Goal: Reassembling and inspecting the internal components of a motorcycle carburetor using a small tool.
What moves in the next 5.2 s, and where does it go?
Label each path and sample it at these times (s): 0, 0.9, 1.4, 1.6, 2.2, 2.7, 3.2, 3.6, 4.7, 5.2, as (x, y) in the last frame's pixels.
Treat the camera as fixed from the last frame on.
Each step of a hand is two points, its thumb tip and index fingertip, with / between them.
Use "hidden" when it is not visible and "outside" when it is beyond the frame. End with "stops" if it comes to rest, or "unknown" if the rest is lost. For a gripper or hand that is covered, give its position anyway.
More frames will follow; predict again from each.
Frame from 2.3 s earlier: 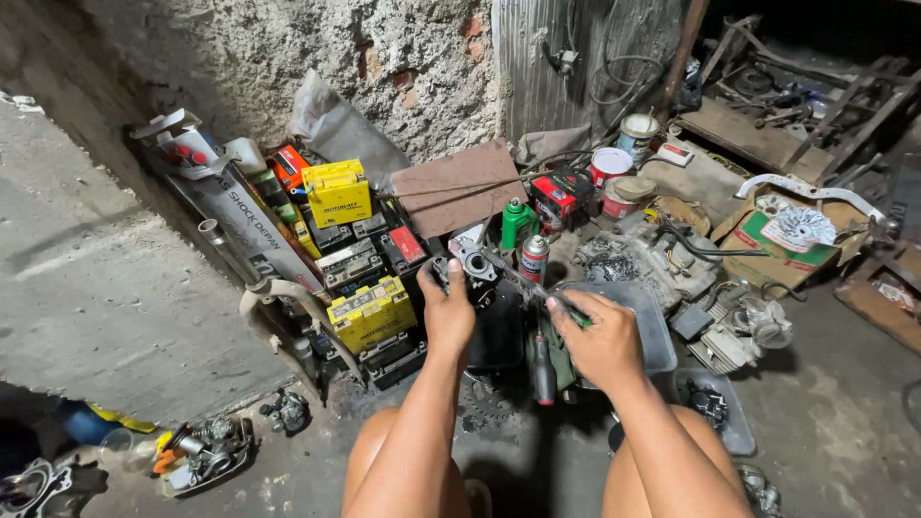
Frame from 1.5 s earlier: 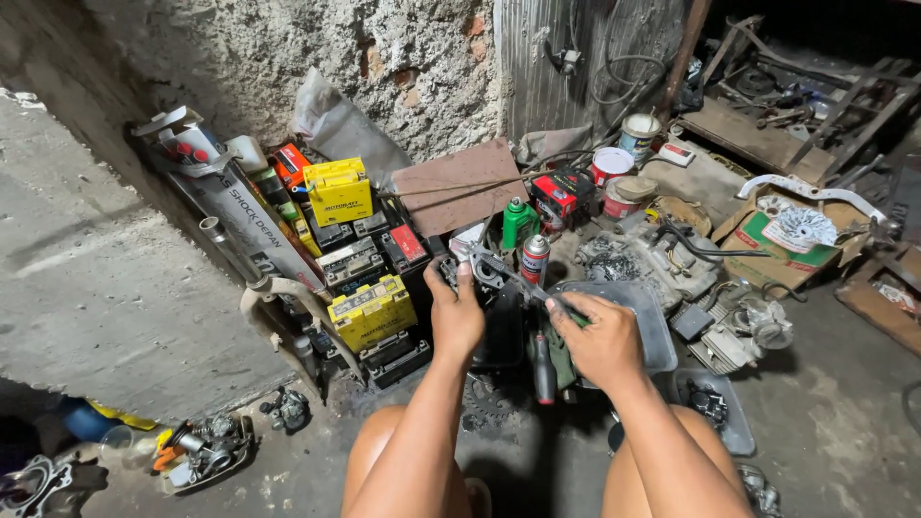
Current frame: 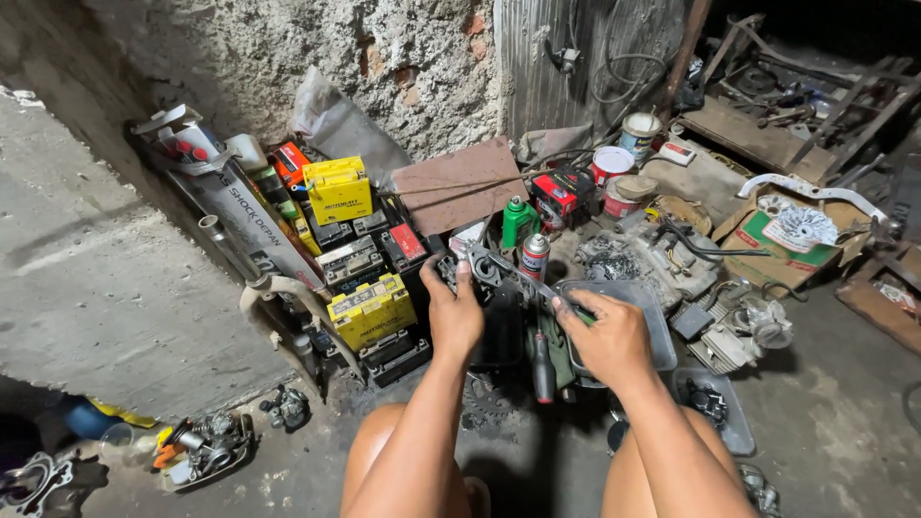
right hand: (562, 305)/(569, 300) (549, 314)/(555, 307) (561, 306)/(568, 299) (561, 306)/(566, 300) (555, 315)/(562, 306) (555, 309)/(560, 304) (568, 302)/(574, 297) (565, 310)/(569, 295) (550, 311)/(550, 298) (560, 300)/(558, 288)

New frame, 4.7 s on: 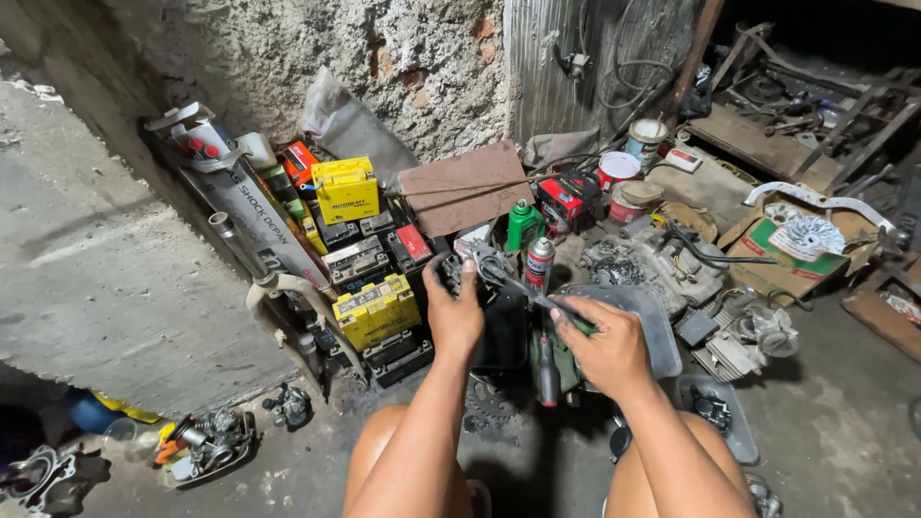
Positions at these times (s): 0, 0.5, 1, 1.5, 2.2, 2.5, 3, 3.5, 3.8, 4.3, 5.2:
metal motorcycle carburetor: (479, 273) (489, 272) (501, 280) (496, 278) (477, 270) (480, 272) (478, 274) (478, 272) (476, 271) (476, 273) (464, 269)
green-handled pliers: (551, 304) (560, 292) (559, 295) (561, 297) (570, 298) (566, 297) (555, 299) (559, 297) (558, 296) (554, 299) (551, 302)
left hand: (468, 263)/(442, 256) (480, 260)/(459, 249) (493, 268)/(476, 256) (486, 265)/(469, 257) (454, 261)/(444, 261) (459, 264)/(446, 262) (460, 260)/(444, 254) (461, 263)/(443, 253) (459, 263)/(440, 253) (458, 262)/(438, 255) (446, 262)/(432, 267)

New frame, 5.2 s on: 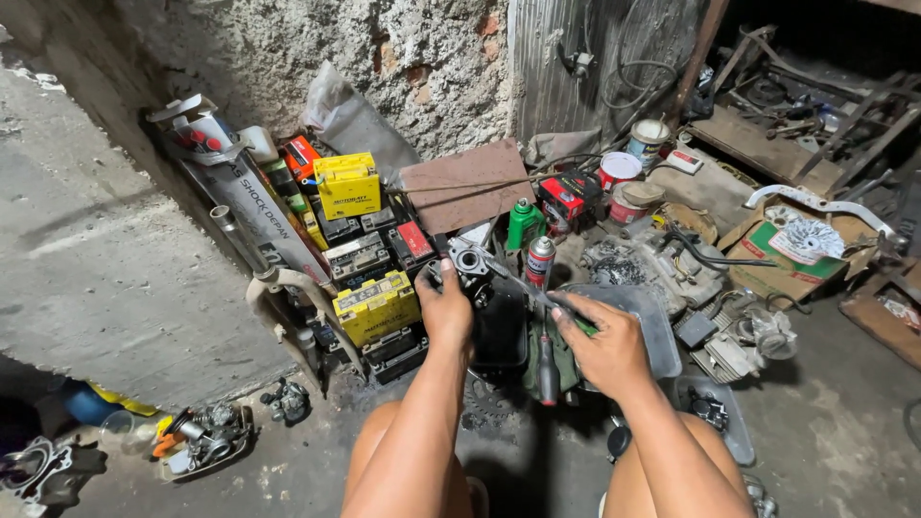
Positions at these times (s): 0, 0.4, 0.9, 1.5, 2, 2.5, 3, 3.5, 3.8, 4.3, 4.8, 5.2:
metal motorcycle carburetor: (465, 268) (469, 270) (469, 269) (484, 273) (473, 270) (487, 272) (485, 271) (494, 268) (503, 269) (503, 271) (479, 262) (484, 270)
green-handled pliers: (553, 302) (553, 301) (556, 305) (560, 304) (562, 304) (566, 299) (568, 309) (566, 316) (564, 315) (563, 317) (557, 317) (556, 324)
left hand: (448, 261)/(433, 266) (452, 260)/(434, 264) (452, 261)/(431, 258) (475, 265)/(452, 255) (458, 262)/(434, 255) (476, 266)/(452, 256) (477, 263)/(444, 246) (507, 276)/(467, 239) (516, 279)/(478, 240) (517, 287)/(477, 238) (493, 269)/(447, 233) (470, 262)/(442, 257)
right hand: (558, 313)/(553, 299) (557, 313)/(552, 298) (559, 318)/(557, 303) (560, 314)/(557, 300) (567, 318)/(564, 304) (568, 310)/(563, 298) (569, 319)/(577, 305) (565, 326)/(570, 309) (563, 327)/(570, 327) (565, 332)/(572, 305) (574, 326)/(565, 332) (566, 343)/(569, 323)

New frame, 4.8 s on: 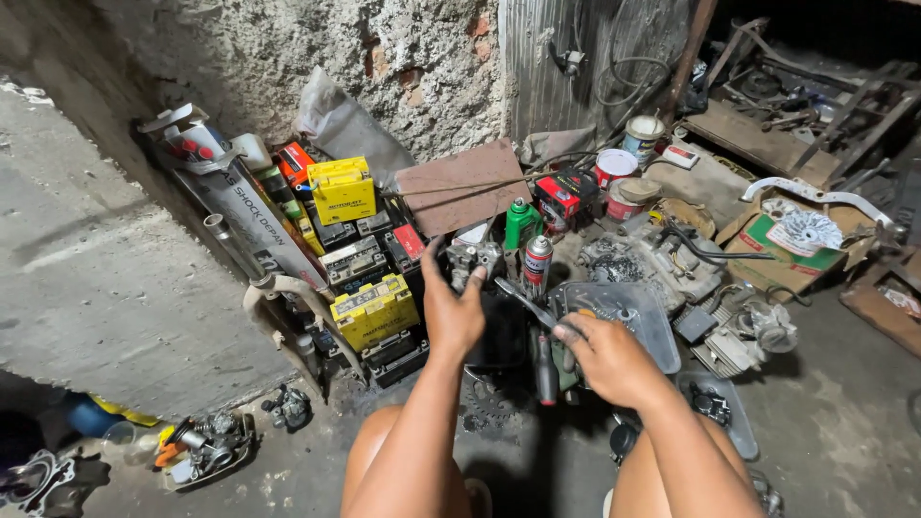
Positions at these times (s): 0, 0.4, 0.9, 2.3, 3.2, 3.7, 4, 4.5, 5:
metal motorcycle carburetor: (469, 263) (476, 271) (478, 267) (475, 265) (530, 275) (530, 270) (524, 278) (528, 289) (505, 279)
green-handled pliers: (545, 317) (546, 323) (516, 344) (524, 371) stops
black and red screwdriver: (544, 364) (544, 364) hidden (550, 326) (586, 286) (580, 287) (572, 289) stops
left hand: (484, 269)/(437, 235) (461, 263)/(434, 259) (461, 258)/(450, 261) (447, 258)/(456, 267) (512, 256)/(517, 261) (539, 282)/(504, 240) (543, 291)/(500, 239) (506, 267)/(510, 266) (498, 259)/(478, 261)
right hand: (567, 324)/(558, 330) (559, 342)/(562, 321) (524, 364)/(522, 333) (535, 353)/(554, 325) (598, 288)/(587, 280) (561, 299)/(573, 277) (556, 301)/(569, 276) (560, 299)/(574, 270) (566, 296)/(575, 273)

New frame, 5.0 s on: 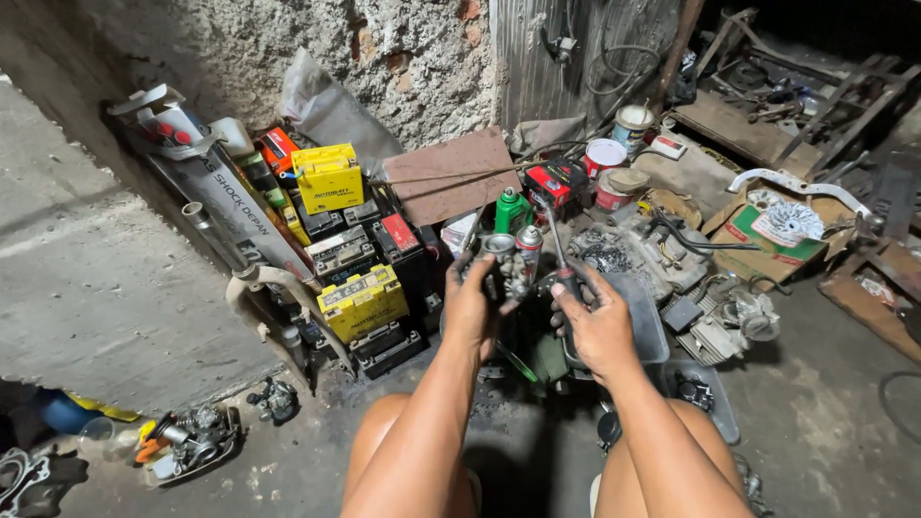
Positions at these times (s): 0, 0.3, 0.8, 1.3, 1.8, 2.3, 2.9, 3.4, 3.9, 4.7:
metal motorcycle carburetor: (501, 270) (499, 258) (501, 251) (492, 250) (489, 246) (492, 247) stops
black and red screwdriver: (567, 279) (566, 304) (563, 321) (560, 321) (557, 321) (558, 323) (568, 323) (561, 325) (565, 325) (564, 338)
left hand: (494, 251)/(473, 252) (488, 244)/(477, 247) (489, 242)/(475, 242) (493, 243)/(471, 239) (498, 242)/(462, 232) (493, 249)/(459, 235) (505, 248)/(463, 233) stops
right hand: (562, 288)/(571, 265) (562, 312)/(562, 290) (563, 328)/(558, 304) (557, 326)/(550, 304) (551, 330)/(542, 311) (557, 329)/(546, 308) (558, 331)/(559, 303) (554, 330)/(544, 314) (554, 332)/(553, 309) (554, 323)/(542, 311)

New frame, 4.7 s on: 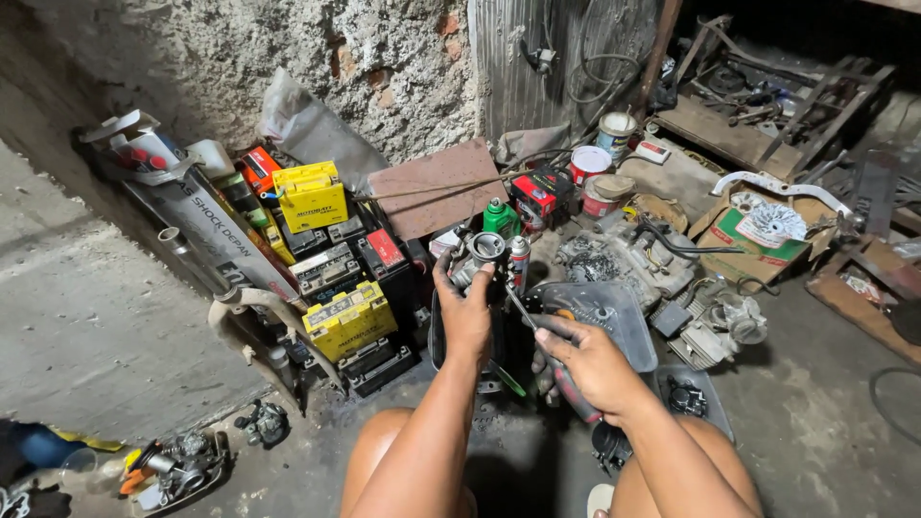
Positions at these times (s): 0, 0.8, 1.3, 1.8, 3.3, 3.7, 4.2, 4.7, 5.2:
metal motorcycle carburetor: (479, 262) (464, 271) (462, 269) (466, 269) (458, 275) (461, 273) (453, 284) (452, 280) (447, 275)
green-handled pliers: (507, 378) (507, 378) (507, 378) (507, 378) (491, 348) (502, 354) (506, 344) (517, 340) (527, 311)
black and red screwdriver: (550, 351) (551, 356) (531, 371) (531, 372) hidden (515, 378) stops
left hand: (485, 265)/(450, 253) (435, 262)/(435, 266) (443, 265)/(434, 266) (438, 258)/(436, 262) (427, 248)/(454, 255) (426, 248)/(436, 261) (418, 246)/(449, 261) (427, 254)/(458, 269) (407, 251)/(464, 276)
right hand: (539, 337)/(527, 325) (542, 324)/(550, 319) (522, 344)/(533, 328) (519, 352)/(528, 326) (506, 365)/(506, 341) (518, 357)/(516, 342) (524, 350)/(531, 336) (528, 347)/(536, 335) (541, 318)/(550, 310)

